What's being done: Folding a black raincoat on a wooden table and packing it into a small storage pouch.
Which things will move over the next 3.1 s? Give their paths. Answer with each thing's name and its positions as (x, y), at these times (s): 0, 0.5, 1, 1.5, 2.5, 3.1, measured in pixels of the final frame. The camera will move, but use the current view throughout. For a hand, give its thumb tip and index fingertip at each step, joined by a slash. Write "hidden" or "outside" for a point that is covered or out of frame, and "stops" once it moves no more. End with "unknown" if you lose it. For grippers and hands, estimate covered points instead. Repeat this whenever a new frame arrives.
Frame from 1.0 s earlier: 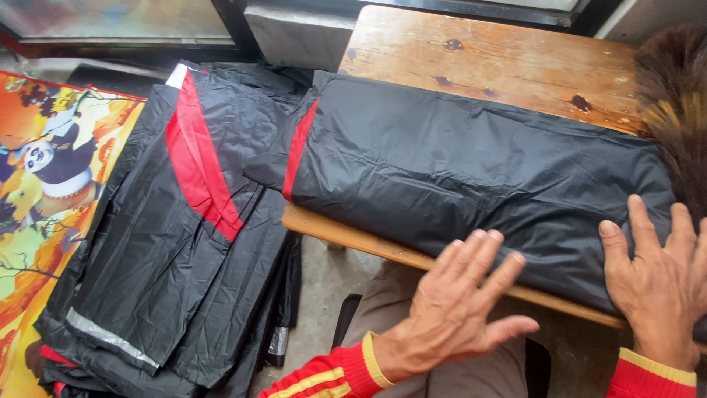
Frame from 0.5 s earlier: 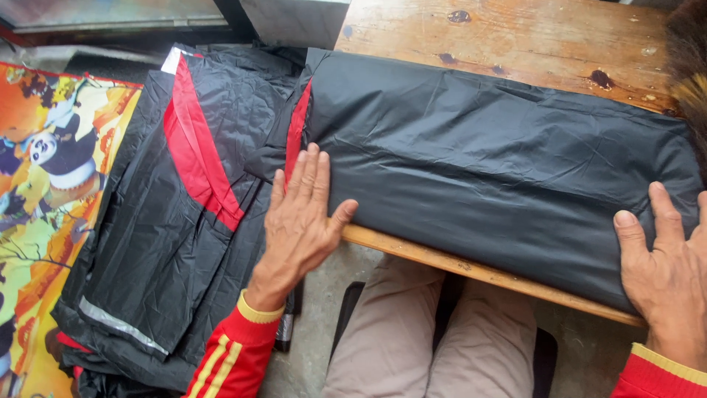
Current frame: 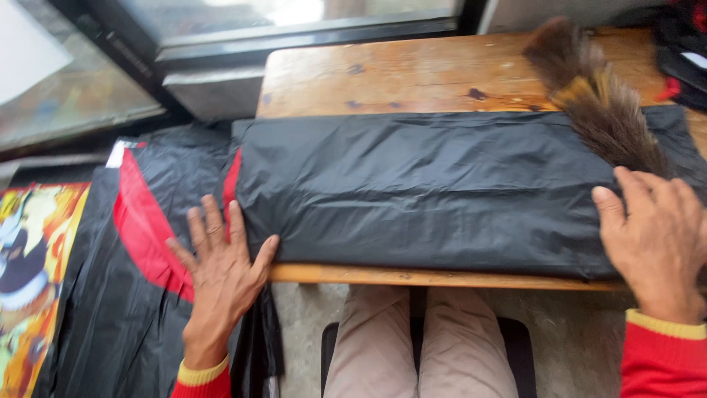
folded black raincoat: (442, 193) (470, 199) (442, 220) (449, 227) (422, 172) (429, 179)
brown feather duster: (602, 111) (701, 106) outside stops
left hand: (276, 245)/(233, 201) (343, 162)/(340, 99) (310, 176)/(333, 148) (302, 171)/(303, 157) (303, 235)/(305, 207) (352, 231)/(349, 212)
right hand: (603, 196)/(619, 174) outside (560, 178)/(558, 110) (587, 194)/(578, 152) (600, 241)/(602, 200) (562, 230)/(544, 220)

